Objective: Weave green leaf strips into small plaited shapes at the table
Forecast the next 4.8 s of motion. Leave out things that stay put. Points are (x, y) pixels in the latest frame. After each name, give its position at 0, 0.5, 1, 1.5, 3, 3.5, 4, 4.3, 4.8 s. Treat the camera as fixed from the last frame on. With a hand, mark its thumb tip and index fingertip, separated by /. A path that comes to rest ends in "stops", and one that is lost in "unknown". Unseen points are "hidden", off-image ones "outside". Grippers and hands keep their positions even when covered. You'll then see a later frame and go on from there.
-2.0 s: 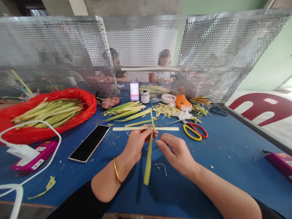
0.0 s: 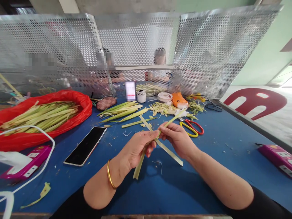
plaited green leaf strips: (155, 137) (158, 143) (156, 141) (162, 149) (152, 137) (152, 132) (154, 135) (154, 137) (154, 139)
left hand: (160, 132)/(158, 140) (162, 142)/(164, 148) (158, 132)/(163, 143) (170, 149)/(173, 159) (154, 131)/(157, 135) (153, 128)/(156, 133) (155, 129)/(155, 139) (155, 130)/(154, 141) (155, 132)/(155, 141)
right hand: (160, 128)/(160, 131) (159, 129)/(160, 133) (164, 121)/(167, 134) (156, 136)/(162, 140) (156, 140)/(164, 146) (157, 133)/(155, 131) (155, 139)/(156, 135) (155, 142)/(156, 138) (154, 143)/(159, 140)

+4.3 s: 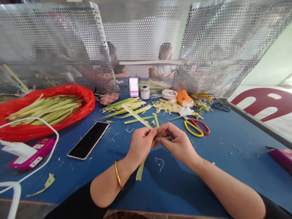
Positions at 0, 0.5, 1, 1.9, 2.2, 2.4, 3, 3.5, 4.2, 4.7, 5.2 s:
plaited green leaf strips: (157, 135) (157, 136) (156, 134) (153, 127) (156, 130) (155, 130) (154, 130) (160, 135) (164, 143) (165, 145) (167, 145)
left hand: (160, 128)/(158, 139) (159, 129)/(158, 139) (158, 127)/(159, 136) (156, 125)/(157, 125) (161, 129)/(161, 127) (160, 129)/(160, 128) (158, 129)/(160, 127) (165, 134)/(168, 140) (169, 141)/(171, 150) (173, 150)/(168, 162) (169, 139)/(174, 150)
right hand: (159, 139)/(160, 136) (158, 141)/(163, 138) (157, 138)/(161, 134) (159, 136)/(159, 140) (154, 139)/(159, 149) (155, 142)/(161, 151) (160, 136)/(163, 148) (162, 129)/(162, 134) (163, 130)/(163, 132) (159, 134)/(164, 139) (162, 129)/(165, 135)

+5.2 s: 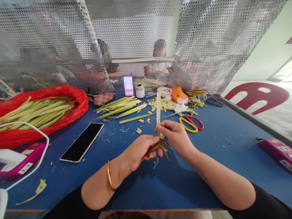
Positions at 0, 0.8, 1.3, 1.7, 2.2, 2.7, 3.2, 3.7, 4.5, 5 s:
plaited green leaf strips: (162, 142) (151, 131) (148, 129) (152, 130) (153, 136) (148, 126) (149, 129) (150, 128) (148, 128) (146, 129)
left hand: (162, 137)/(168, 147) (154, 129)/(159, 133) (148, 123)/(151, 127) (152, 126)/(152, 133) (158, 134)/(157, 140) (149, 124)/(153, 126) (153, 128)/(154, 127) (151, 128)/(152, 128) (150, 126)/(151, 126) (147, 123)/(149, 124)
right hand: (156, 127)/(159, 133) (161, 122)/(158, 125) (154, 130)/(157, 135) (152, 131)/(156, 136) (155, 130)/(157, 134) (157, 131)/(159, 137) (145, 141)/(150, 154) (158, 129)/(154, 127) (152, 135)/(155, 145) (147, 133)/(151, 147)

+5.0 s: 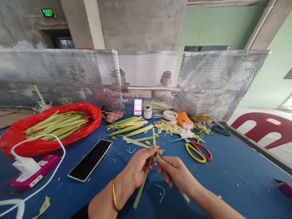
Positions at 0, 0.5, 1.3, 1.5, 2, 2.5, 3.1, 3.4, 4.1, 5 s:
plaited green leaf strips: (156, 152) (155, 152) (167, 171) (167, 172) (167, 181) (153, 158) (154, 156) (159, 160) (159, 160) (152, 156)
left hand: (156, 146)/(158, 147) (158, 149)/(158, 151) (171, 166)/(171, 171) (170, 167)/(170, 173) (174, 179)/(170, 187) (157, 151)/(158, 154) (158, 150)/(159, 152) (164, 153)/(163, 156) (159, 155)/(161, 157) (156, 149)/(156, 150)
right hand: (157, 157)/(160, 173) (155, 161)/(159, 179) (164, 148)/(170, 158) (164, 148)/(172, 158) (161, 157)/(163, 159) (156, 178)/(155, 181) (152, 186)/(150, 192) (168, 150)/(170, 155) (166, 153)/(172, 143) (160, 165)/(155, 168)

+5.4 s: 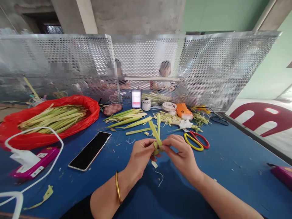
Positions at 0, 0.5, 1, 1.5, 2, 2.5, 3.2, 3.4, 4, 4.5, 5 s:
left hand: (161, 142)/(162, 144) (162, 144)/(161, 143) (161, 146)/(166, 145) (169, 150)/(167, 148) (165, 147)/(165, 148) (159, 142)/(156, 141) (157, 141)/(155, 141) (156, 142)/(155, 141) (158, 143)/(156, 142) (157, 146)/(158, 146) (160, 148)/(161, 148)
right hand: (162, 145)/(162, 149) (162, 144)/(163, 149) (165, 141)/(169, 148) (166, 142)/(170, 151) (171, 133)/(169, 135) (172, 138)/(169, 149) (168, 150)/(173, 164) (168, 149)/(173, 163) (166, 148)/(171, 162) (162, 146)/(165, 144) (163, 145)/(163, 144)

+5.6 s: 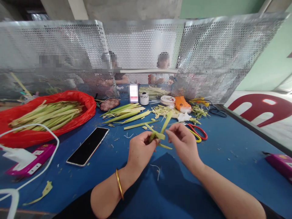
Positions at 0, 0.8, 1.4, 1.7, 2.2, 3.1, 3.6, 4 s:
plaited green leaf strips: (157, 136) (170, 155) (169, 157) (159, 145) (160, 142) (152, 130) (153, 132) (151, 133)
left hand: (159, 139)/(159, 139) (176, 161)/(171, 153) (180, 166)/(177, 156) (169, 150)/(165, 147) (169, 150)/(166, 146) (155, 131)/(155, 128) (159, 137)/(157, 129) (160, 136)/(157, 129)
right hand: (167, 130)/(169, 132) (164, 128)/(167, 133) (162, 130)/(165, 134) (165, 134)/(163, 135) (168, 125)/(167, 129) (153, 149)/(158, 159) (158, 139)/(164, 148) (158, 140)/(159, 150)

